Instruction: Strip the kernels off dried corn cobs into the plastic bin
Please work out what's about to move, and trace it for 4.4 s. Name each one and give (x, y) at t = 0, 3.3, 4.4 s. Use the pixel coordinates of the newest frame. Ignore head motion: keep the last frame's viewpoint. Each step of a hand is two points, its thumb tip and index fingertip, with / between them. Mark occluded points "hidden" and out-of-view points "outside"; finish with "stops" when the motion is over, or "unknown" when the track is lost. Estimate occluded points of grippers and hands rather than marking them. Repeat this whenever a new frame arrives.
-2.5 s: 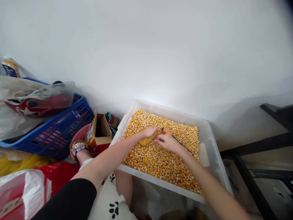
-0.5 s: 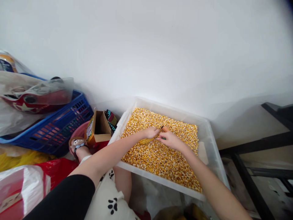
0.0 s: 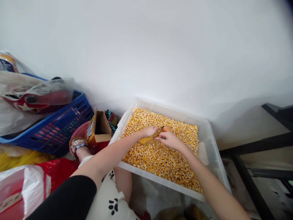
left hand: (158, 128)/(157, 135) (162, 136)/(159, 141) unknown
right hand: (158, 139)/(161, 142) (159, 147)/(163, 148) (159, 142)/(163, 145)

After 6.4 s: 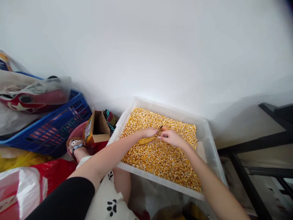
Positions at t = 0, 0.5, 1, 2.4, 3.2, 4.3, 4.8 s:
dried yellow corn cob: (148, 139) (148, 139) (148, 139) (148, 143) hidden (147, 131) (147, 132)
left hand: (158, 131)/(158, 138) (160, 131)/(157, 139) (158, 130)/(156, 140) (162, 141)/(157, 144) unknown
right hand: (159, 138)/(163, 141) (159, 138)/(162, 141) (160, 137)/(164, 140) (160, 145)/(164, 145) (162, 141)/(165, 143) (155, 137)/(156, 140) (154, 137)/(156, 139)

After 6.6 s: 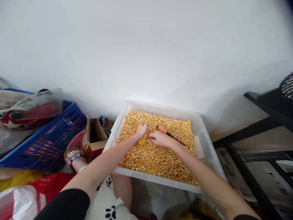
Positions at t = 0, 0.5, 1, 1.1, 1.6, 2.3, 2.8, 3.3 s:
left hand: (147, 124)/(148, 129) (150, 125)/(151, 131) (147, 124)/(149, 128) (147, 124)/(149, 128) (146, 124)/(148, 128) (149, 125)/(151, 132) (153, 126)/(154, 134) (149, 125)/(152, 131)
right hand: (149, 140)/(151, 142) (151, 141)/(154, 143) (151, 138)/(153, 140) (150, 138)/(152, 140) (150, 140)/(149, 140) (150, 140)/(152, 142) (152, 145)/(153, 146) (151, 141)/(152, 143)

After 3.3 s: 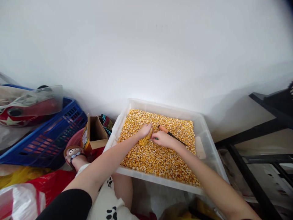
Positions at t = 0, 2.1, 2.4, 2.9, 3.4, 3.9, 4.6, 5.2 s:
left hand: (151, 124)/(153, 131) (148, 120)/(149, 126) (148, 120)/(150, 128) (152, 122)/(153, 131) (147, 121)/(149, 126) (146, 120)/(149, 127) (148, 121)/(151, 129) (146, 120)/(149, 127)

